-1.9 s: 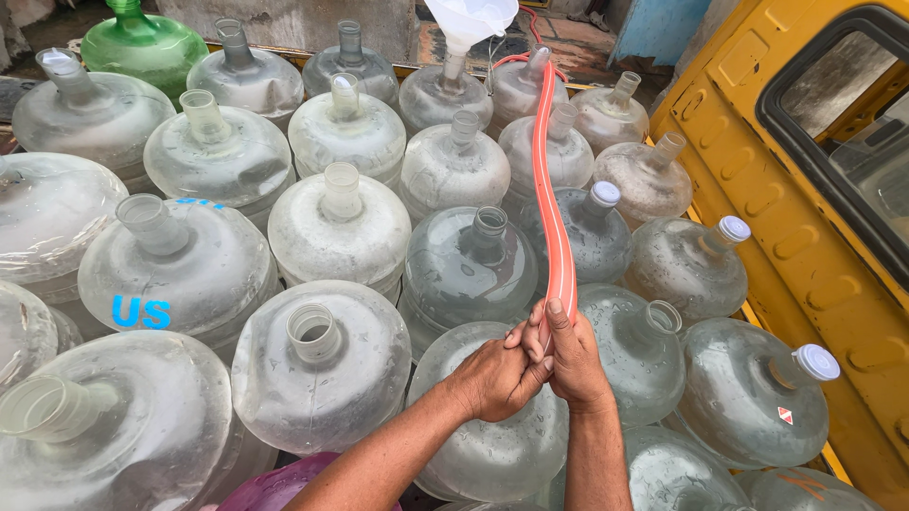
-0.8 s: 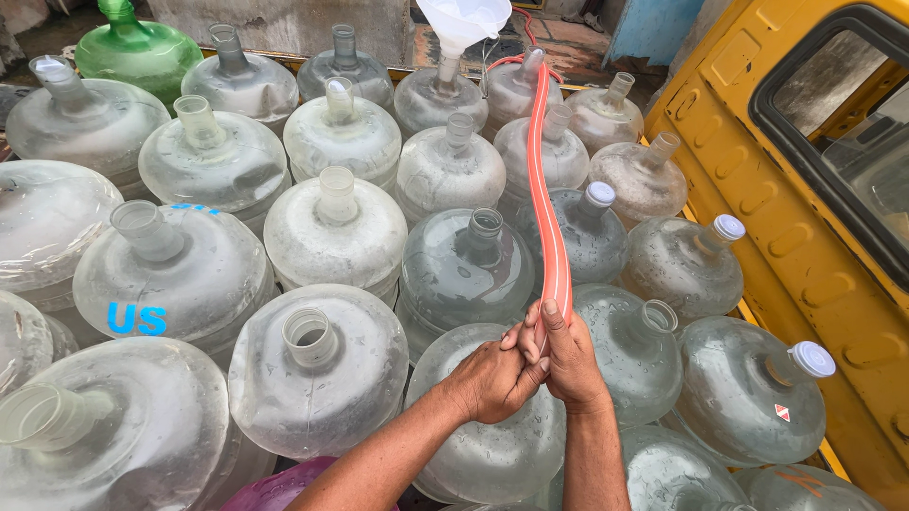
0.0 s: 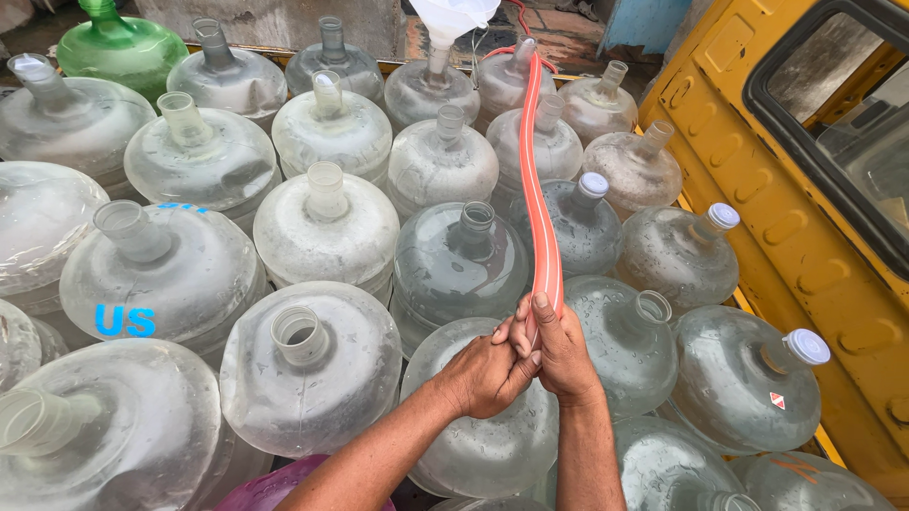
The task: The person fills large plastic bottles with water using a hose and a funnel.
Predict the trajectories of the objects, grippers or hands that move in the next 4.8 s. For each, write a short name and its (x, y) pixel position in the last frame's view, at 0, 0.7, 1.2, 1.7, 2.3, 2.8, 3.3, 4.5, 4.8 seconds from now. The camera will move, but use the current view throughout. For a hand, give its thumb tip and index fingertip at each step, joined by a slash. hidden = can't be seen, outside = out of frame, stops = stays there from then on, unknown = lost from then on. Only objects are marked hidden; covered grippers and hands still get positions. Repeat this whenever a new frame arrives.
orange hose with white stripes: (537, 207) (543, 212) (531, 217) (539, 212) (539, 207) (536, 208) (531, 211) (543, 226) (562, 224)
pale lavender bottle cap: hidden hidden hidden hidden hidden hidden outside (54, 219) (442, 236)
left hand: (539, 355)/(528, 374) (541, 357)/(529, 375) (536, 357)/(526, 373) (538, 359)/(523, 377) (539, 358)/(526, 380) (537, 360)/(524, 378) (529, 367)/(513, 381) outside/(0, 208) (456, 257)/(440, 215)

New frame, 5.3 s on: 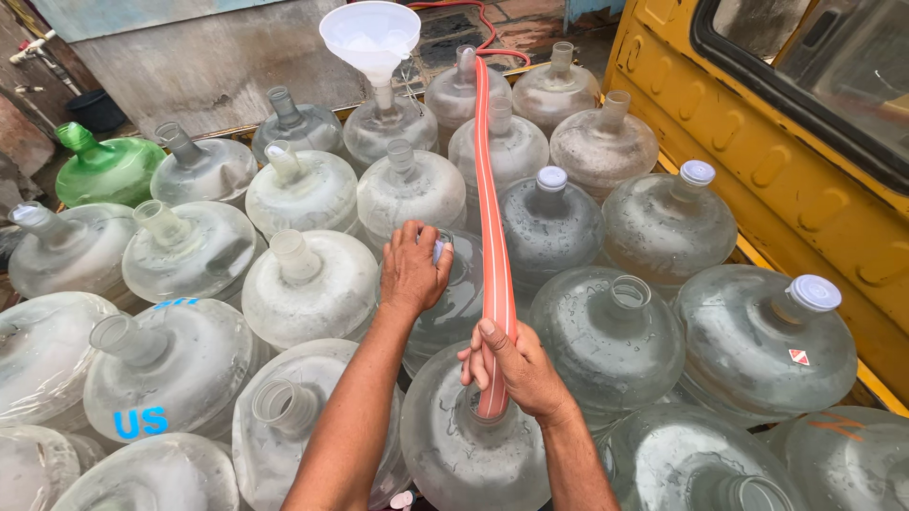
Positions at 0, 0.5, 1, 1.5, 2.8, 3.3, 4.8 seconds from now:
pale lavender bottle cap: (439, 250) (443, 239) (449, 233) hidden (447, 235) (458, 256) hidden
left hand: (450, 247)/(438, 235) (456, 243)/(443, 226) (460, 232)/(447, 226) (458, 241)/(448, 221) (470, 241)/(446, 222) (476, 273)/(442, 236) (457, 238)/(461, 210)
right hand: (489, 318)/(476, 352) (482, 323)/(470, 350) (472, 329)/(463, 360) (473, 328)/(465, 358) (480, 328)/(470, 354) (485, 326)/(473, 352) (485, 321)/(475, 350)

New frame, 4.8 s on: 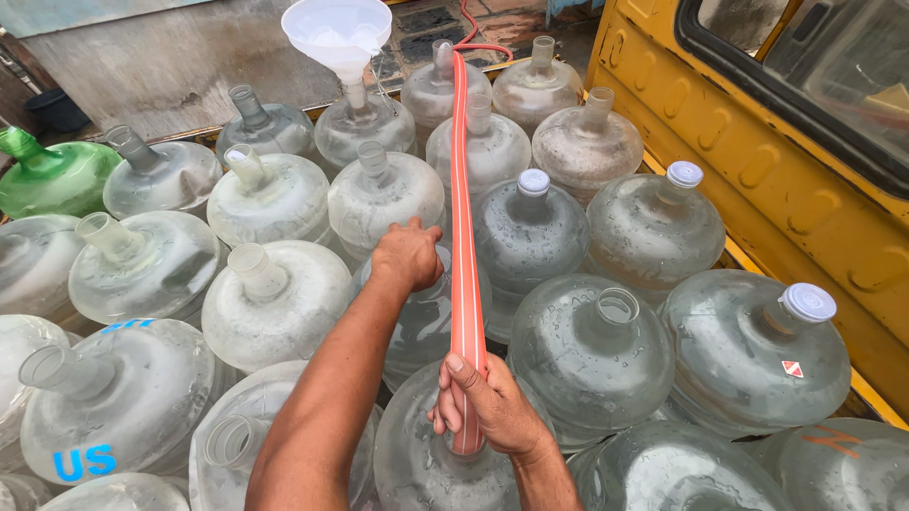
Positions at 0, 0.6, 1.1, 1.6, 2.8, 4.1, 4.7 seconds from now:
orange hose with white stripes: (462, 230) (452, 256) (449, 260) (436, 255) (436, 274) (428, 263) (429, 265)
left hand: (431, 254)/(435, 223) (379, 465)/(393, 367) (490, 373)/(475, 363) (480, 371)/(462, 372) stops

